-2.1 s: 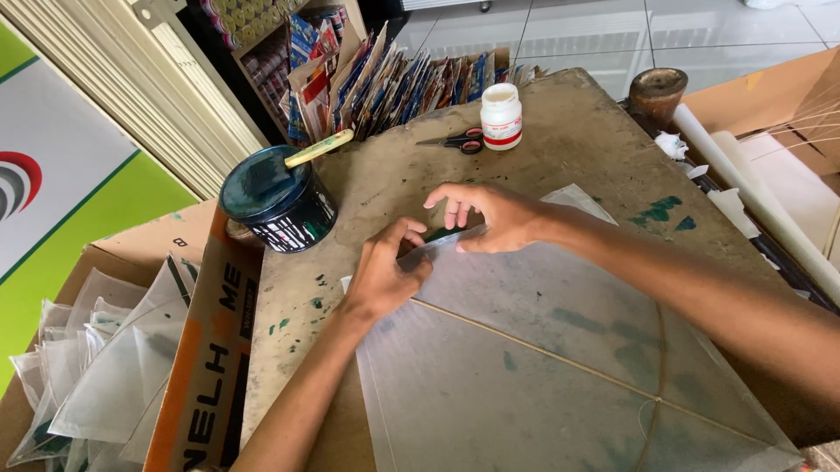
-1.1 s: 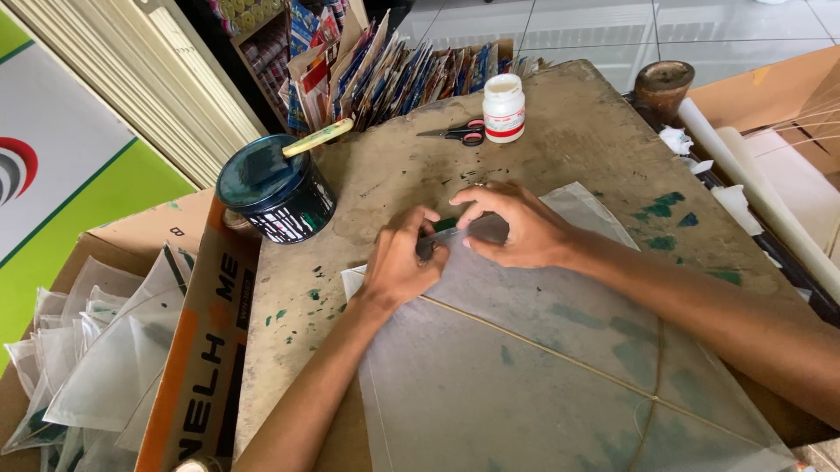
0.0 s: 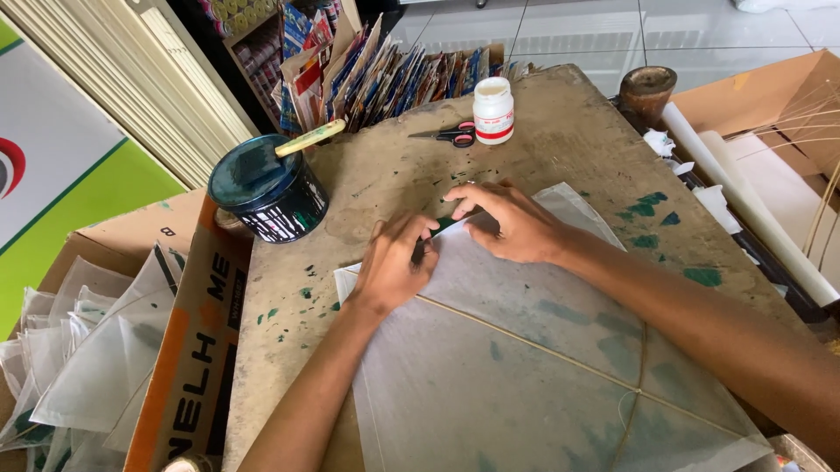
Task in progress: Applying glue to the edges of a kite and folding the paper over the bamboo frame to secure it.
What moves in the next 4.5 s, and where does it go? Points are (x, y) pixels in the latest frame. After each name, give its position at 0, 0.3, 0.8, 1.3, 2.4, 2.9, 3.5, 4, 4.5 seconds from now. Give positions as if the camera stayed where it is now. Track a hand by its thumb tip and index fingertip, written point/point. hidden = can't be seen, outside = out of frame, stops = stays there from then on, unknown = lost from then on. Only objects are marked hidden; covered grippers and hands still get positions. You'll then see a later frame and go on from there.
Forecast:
left hand: (429, 247)/(439, 228) (428, 250)/(442, 234) (427, 250)/(440, 245) (432, 256)/(440, 243) (513, 231)/(494, 189) (482, 243)/(465, 213) (461, 231)/(456, 223) (459, 238)/(456, 237) (462, 243)/(458, 242)
right hand: (469, 228)/(446, 196) (473, 229)/(446, 197) (499, 219)/(478, 194) (517, 216)/(493, 187) (554, 213)/(528, 169) (555, 218)/(526, 179) (551, 216)/(523, 181) (542, 210)/(520, 188) (536, 209)/(517, 195)

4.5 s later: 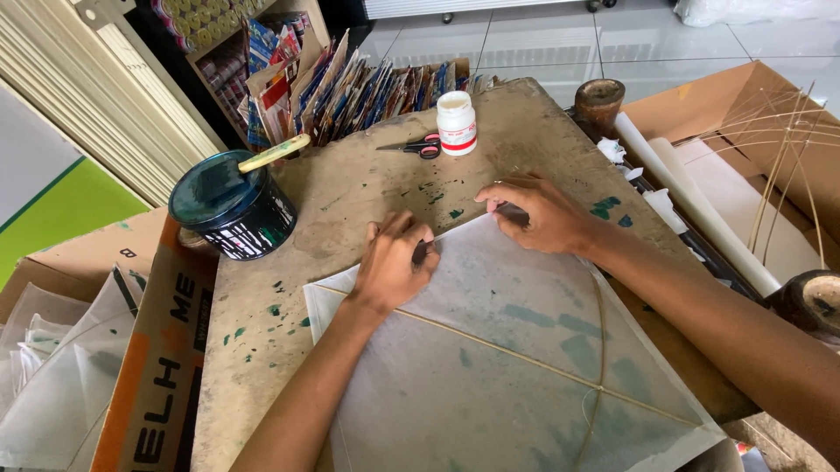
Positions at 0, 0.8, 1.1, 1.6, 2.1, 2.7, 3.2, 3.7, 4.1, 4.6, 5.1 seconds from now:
left hand: (429, 251)/(425, 250) (423, 261)/(420, 234) (399, 265)/(402, 234) (397, 267)/(412, 248) (398, 267)/(408, 252) (399, 266)/(409, 254) (400, 266)/(409, 254) (391, 277)/(388, 244) (417, 292)/(414, 274) (489, 273)/(480, 281) (494, 264)/(491, 256)
right hand: (499, 216)/(479, 202) (504, 217)/(480, 204) (503, 219)/(478, 200) (504, 219)/(482, 202) (511, 221)/(491, 187) (512, 220)/(495, 184) (512, 220)/(497, 183) (513, 223)/(496, 183) (523, 210)/(517, 159) (555, 230)/(551, 183) (550, 225)/(562, 180)

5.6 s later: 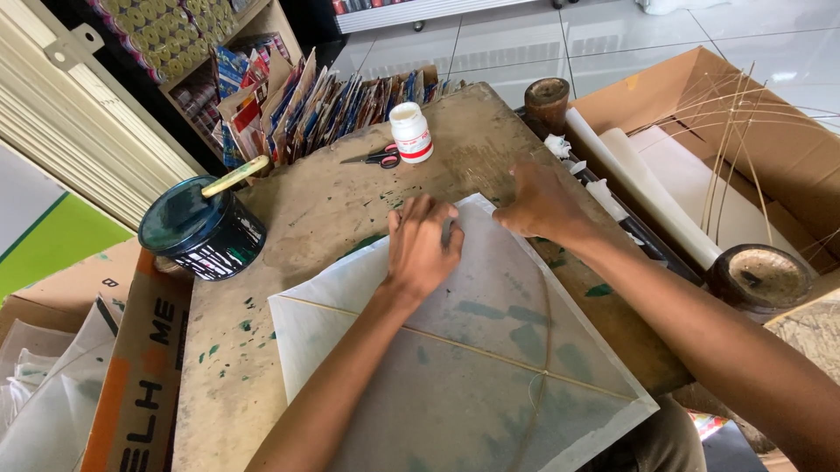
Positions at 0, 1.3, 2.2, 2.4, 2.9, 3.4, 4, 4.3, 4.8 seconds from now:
white paper kite with bamboo frame: (462, 345) (418, 348) (309, 269) (306, 255) (307, 229) (310, 202) (310, 200) (298, 204) (283, 204)
left hand: (452, 228)/(453, 219) (571, 383)/(530, 316) (463, 167)/(478, 111) (448, 167)/(445, 149) (438, 172)/(415, 171) (460, 103)/(412, 100) (396, 326)/(413, 336) (384, 307)/(403, 313) (389, 294)/(407, 296)
right hand: (498, 224)/(510, 176) (462, 203)/(456, 143) (477, 266)/(464, 198) (472, 256)/(460, 186) (477, 247)/(463, 185) (492, 252)/(475, 190) (482, 257)/(465, 188) (434, 186)/(425, 121) (346, 138)/(337, 53)

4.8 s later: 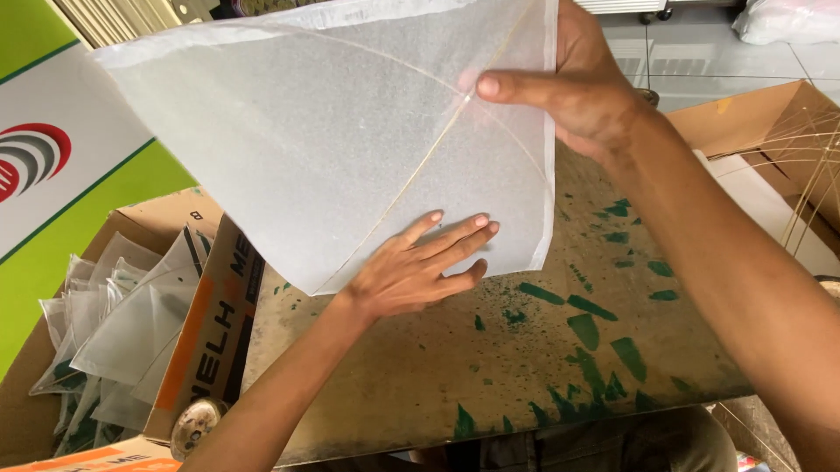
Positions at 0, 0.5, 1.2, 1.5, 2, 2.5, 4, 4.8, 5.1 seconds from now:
white paper kite with bamboo frame: (394, 151) (385, 131) (400, 169) (400, 174) (404, 170) (436, 252) (469, 248) (462, 240) (460, 241)
left hand: (460, 256)/(479, 259) (462, 226)/(482, 228) (451, 309)/(473, 290) (433, 301)/(479, 302) (455, 293)/(471, 300) (461, 433)/(494, 343) (497, 389)/(512, 338) (487, 332)/(487, 308) (492, 337)/(488, 319)
right hand: (477, 93)/(482, 17) (475, 54)/(494, 37) (498, 98)/(500, 53) (502, 91)/(475, 93) (490, 66)/(497, 17) (479, 156)/(476, 132) (518, 158)/(551, 140) (530, 155)/(564, 127) (525, 161)/(552, 127)

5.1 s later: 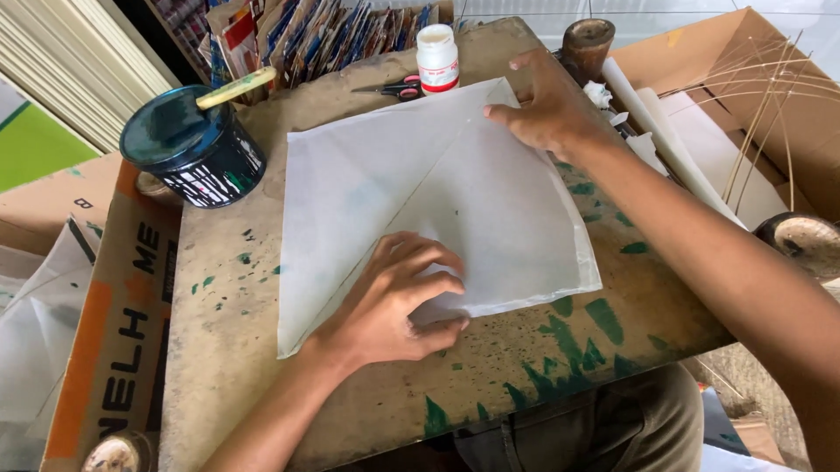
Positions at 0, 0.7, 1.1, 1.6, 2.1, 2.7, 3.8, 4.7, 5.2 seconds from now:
left hand: (464, 319)/(458, 300) (471, 314)/(467, 302) (454, 299)/(453, 312) (455, 319)/(447, 318) (446, 330)/(441, 320) (439, 329)/(432, 326) (459, 334)/(457, 320) (439, 314)/(446, 324) (437, 313)/(441, 317)
right hand: (485, 109)/(512, 66) (493, 102)/(517, 67) (495, 98)/(523, 61) (493, 101)/(522, 63) (497, 117)/(518, 65) (495, 113)/(521, 62) (494, 113)/(518, 62) (493, 275)/(455, 211) (490, 308)/(445, 265)

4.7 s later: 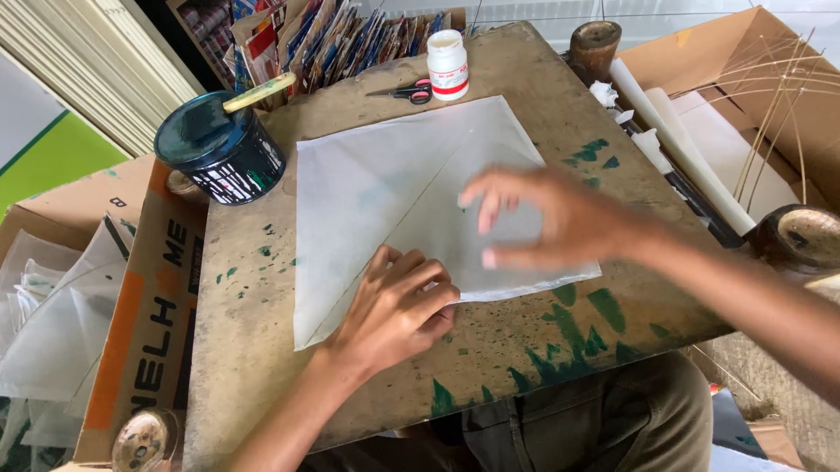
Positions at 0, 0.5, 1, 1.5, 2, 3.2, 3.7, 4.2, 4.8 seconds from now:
left hand: (444, 300)/(449, 308) (441, 298)/(445, 302) (417, 298)/(415, 307) (420, 301)/(420, 306) (420, 296)/(420, 309) (421, 305)/(415, 317) (430, 307)/(424, 320) (429, 310)/(427, 320) (416, 312)/(422, 308)
right hand: (493, 259)/(457, 200) (491, 294)/(449, 251) (490, 283)/(459, 264) (480, 286)/(463, 297) (479, 289)/(464, 305) (473, 301)/(466, 312) (476, 303)/(457, 296) (472, 290)/(463, 290) (470, 285)/(456, 290)

